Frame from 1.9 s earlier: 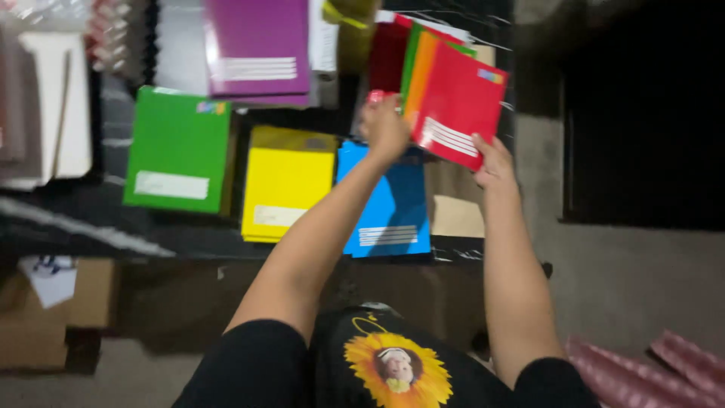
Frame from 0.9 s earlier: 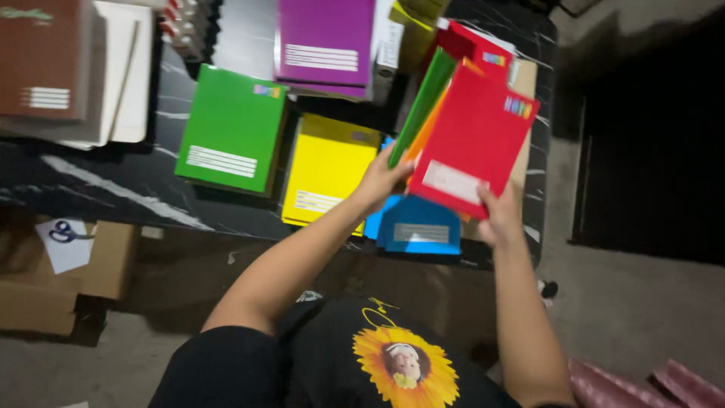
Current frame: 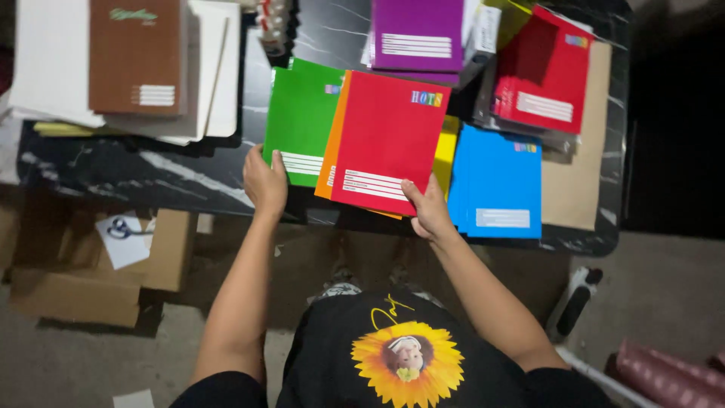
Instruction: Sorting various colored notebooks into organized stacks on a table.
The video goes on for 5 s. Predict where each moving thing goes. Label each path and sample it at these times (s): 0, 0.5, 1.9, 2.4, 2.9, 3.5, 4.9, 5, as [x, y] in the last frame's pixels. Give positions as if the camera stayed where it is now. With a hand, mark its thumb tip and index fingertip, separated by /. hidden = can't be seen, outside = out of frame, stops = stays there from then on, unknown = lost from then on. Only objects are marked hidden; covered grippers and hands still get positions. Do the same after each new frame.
red notebook stack: [389, 143] [431, 142] [574, 53] [575, 63] [575, 66] [614, 19] [612, 34] [587, 42]
orange notebook: [333, 142] [385, 117] [538, 37] [545, 43] [542, 46] [555, 83] stops
green notebook stack: [302, 127] [329, 98] stops
left hand: [277, 152]/[261, 146] [364, 154]/[369, 144] [496, 73]/[480, 51] [498, 73]/[486, 51] [515, 63]/[508, 42] [552, 34]/outside [540, 63]/[549, 4] [530, 62]/[536, 3]
right hand: [404, 181]/[409, 165] [446, 179]/[447, 166] [580, 87]/[584, 73] [582, 97]/[582, 84] [576, 102]/[577, 89] [615, 87]/[621, 74] [630, 77]/[623, 54] [584, 80]/[619, 45]

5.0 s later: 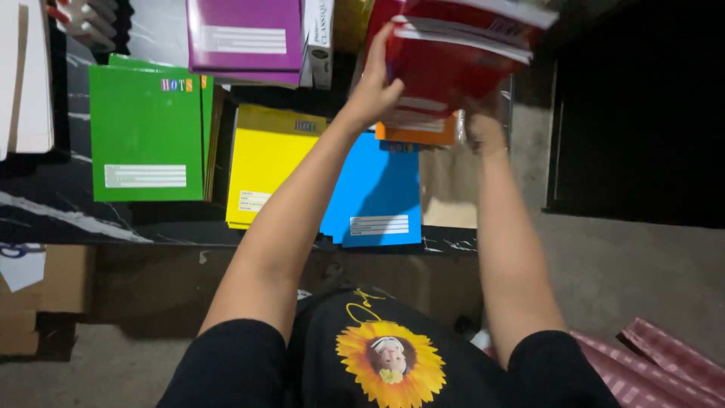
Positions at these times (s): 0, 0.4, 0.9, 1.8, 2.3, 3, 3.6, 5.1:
red notebook stack: [453, 62] [456, 81] [450, 122] [366, 183] [359, 179] [359, 179] [359, 175] [509, 202]
yellow notebook stack: [272, 161] [272, 161] [272, 161] [292, 168] [291, 161] [286, 162] [296, 161] [336, 176]
left hand: [401, 84]/[393, 27] [388, 104]/[391, 54] [370, 136]/[358, 102] [310, 202]/[287, 174] [302, 199]/[288, 169] [299, 203]/[292, 170] [294, 193]/[270, 165] [305, 184]/[284, 162]
right hand: [460, 97]/[487, 63] [440, 106]/[454, 83] [448, 166]/[460, 139] [381, 201]/[391, 181] [375, 195]/[385, 176] [371, 194]/[385, 175] [369, 192]/[381, 170] [516, 216]/[526, 199]

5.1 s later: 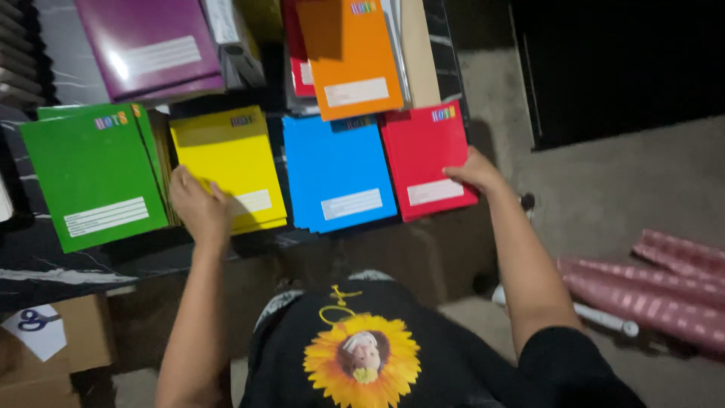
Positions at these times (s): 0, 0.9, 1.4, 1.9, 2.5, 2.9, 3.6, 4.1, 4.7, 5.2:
red notebook stack: [429, 160] [384, 144] stops
orange notebook: [350, 57] [369, 53] [384, 50] [403, 54] [392, 55] [396, 63] [438, 57] [366, 71] [420, 24] [408, 30]
yellow notebook stack: [230, 170] [206, 145] stops
purple notebook bunch: hidden [297, 20] [312, 19] outside [346, 20] [374, 33] [428, 35] [332, 57] [328, 31] [357, 68]
single red notebook: [298, 51] [316, 18] [333, 16] outside [344, 18] [364, 37] [418, 30] [324, 54] [377, 77] [383, 77]
left hand: [216, 186]/[186, 168] [338, 66]/[323, 62] [343, 66]/[328, 56] [375, 64]/[365, 53] [359, 79]/[336, 47] [356, 104]/[341, 61] [397, 117]/[390, 76] [344, 125]/[342, 96] [328, 114]/[326, 75] [343, 132]/[343, 102]
right hand: [447, 172]/[455, 153] [390, 72]/[389, 71] [399, 72]/[397, 62] [404, 79]/[398, 72] [410, 82]/[408, 73] [408, 87]/[402, 78] [435, 83]/[422, 72] [383, 104]/[374, 84] [427, 49]/[432, 35] [428, 63]/[416, 68]

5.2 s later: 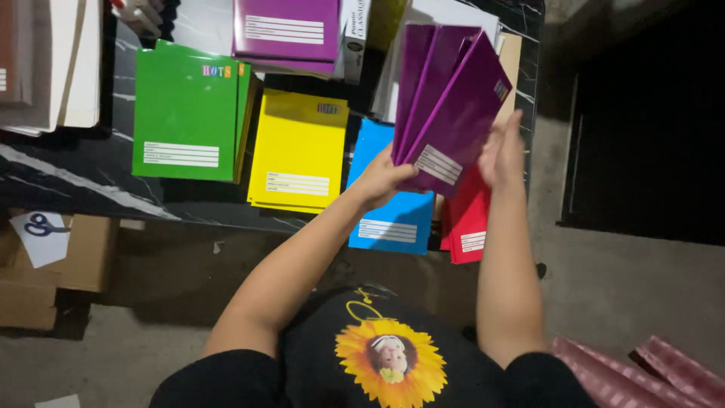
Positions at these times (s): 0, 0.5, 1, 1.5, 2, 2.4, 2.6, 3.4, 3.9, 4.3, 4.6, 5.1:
orange notebook: [500, 85] [486, 93] stops
purple notebook bunch: [451, 111] [401, 152] [348, 178] [390, 194] [414, 203] [419, 198] [438, 180] [419, 147] [430, 175] [433, 182] [431, 183] [474, 175]
purple notebook stack: [287, 27] [287, 27] [287, 27] [287, 27] [287, 27] [287, 27] [287, 27] [363, 134] [405, 163] [412, 167] [420, 164] [509, 181]
single red notebook: [484, 132] [525, 157] stops
left hand: [417, 169]/[424, 138] [360, 187]/[372, 180] [307, 198]/[313, 187] [347, 213]/[352, 203] [369, 229]/[374, 219] [391, 228]/[398, 222] [363, 117]/[359, 110] [339, 194]/[329, 170] [370, 215]/[375, 179] [380, 209]/[386, 182] [387, 219]/[375, 168] [415, 199]/[414, 157]
right hand: [510, 117]/[496, 117] [427, 174]/[420, 161] [378, 202]/[374, 188] [416, 221]/[413, 209] [441, 224]/[431, 211] [438, 225]/[428, 210] [461, 218]/[447, 207] [448, 192]/[437, 188] [439, 203]/[422, 189] [445, 212]/[436, 190] [446, 207]/[447, 182] [469, 199]/[484, 173]

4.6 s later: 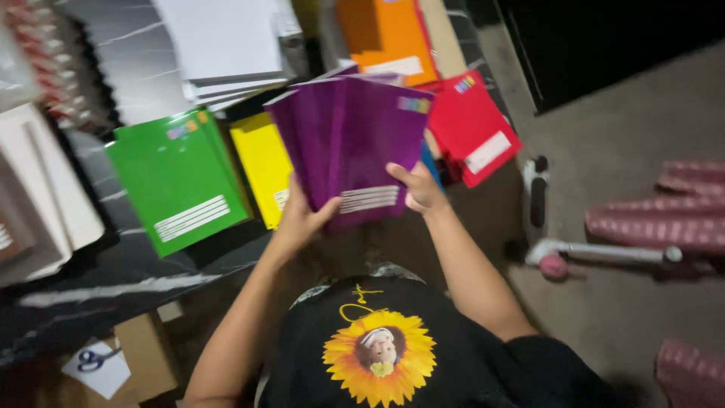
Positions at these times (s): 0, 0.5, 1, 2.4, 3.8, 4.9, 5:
green notebook stack: [179, 182] [179, 182] [179, 182] [179, 182] [128, 174] [188, 171] [199, 181]
purple notebook bunch: [368, 150] [407, 123] [410, 153] [87, 24] [171, 34] [111, 56] [111, 56]
purple notebook stack: [304, 142] [407, 119] [391, 153] outside [115, 40] hidden hidden
left hand: [340, 203]/[309, 161] [363, 172]/[339, 133] [358, 179]/[349, 153] [124, 127]/[116, 121] [200, 174]/[165, 161] [208, 175]/[187, 165] [210, 172]/[191, 163]
right hand: [393, 165]/[388, 140] [413, 147]/[417, 116] [410, 160]/[409, 143] [122, 36]/[135, 25] [218, 57]/[237, 30] [248, 171]/[250, 148] [257, 171]/[259, 158]

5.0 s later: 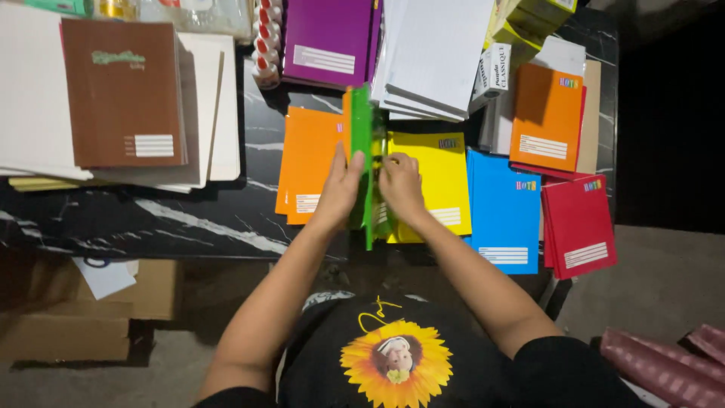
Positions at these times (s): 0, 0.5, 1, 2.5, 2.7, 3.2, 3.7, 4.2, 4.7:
orange notebook: [546, 117] [546, 117] [546, 117] [546, 117] [546, 117] [546, 117] [546, 117] [562, 65] [605, 32]
green notebook stack: [362, 168] [371, 163] [381, 162] [311, 139] stops
orange notebook stack: [313, 161] [313, 161] [330, 170] [487, 142] [461, 166] [572, 39] [572, 35] [581, 48] [627, 11]
left hand: [361, 160]/[339, 143] [358, 174]/[350, 151] [319, 177]/[288, 157] [430, 152]/[434, 119] [424, 159]/[431, 130] [530, 71]/[508, 61] [541, 55]/[522, 40] [522, 72]/[529, 28] [496, 68]/[512, 13]
right hand: [382, 171]/[386, 160] [359, 189]/[377, 134] [377, 183]/[390, 140] [484, 160]/[492, 141] [471, 162]/[475, 148] [575, 75]/[583, 61] [566, 69]/[572, 59] [576, 92]/[598, 69] [552, 100]/[559, 86]

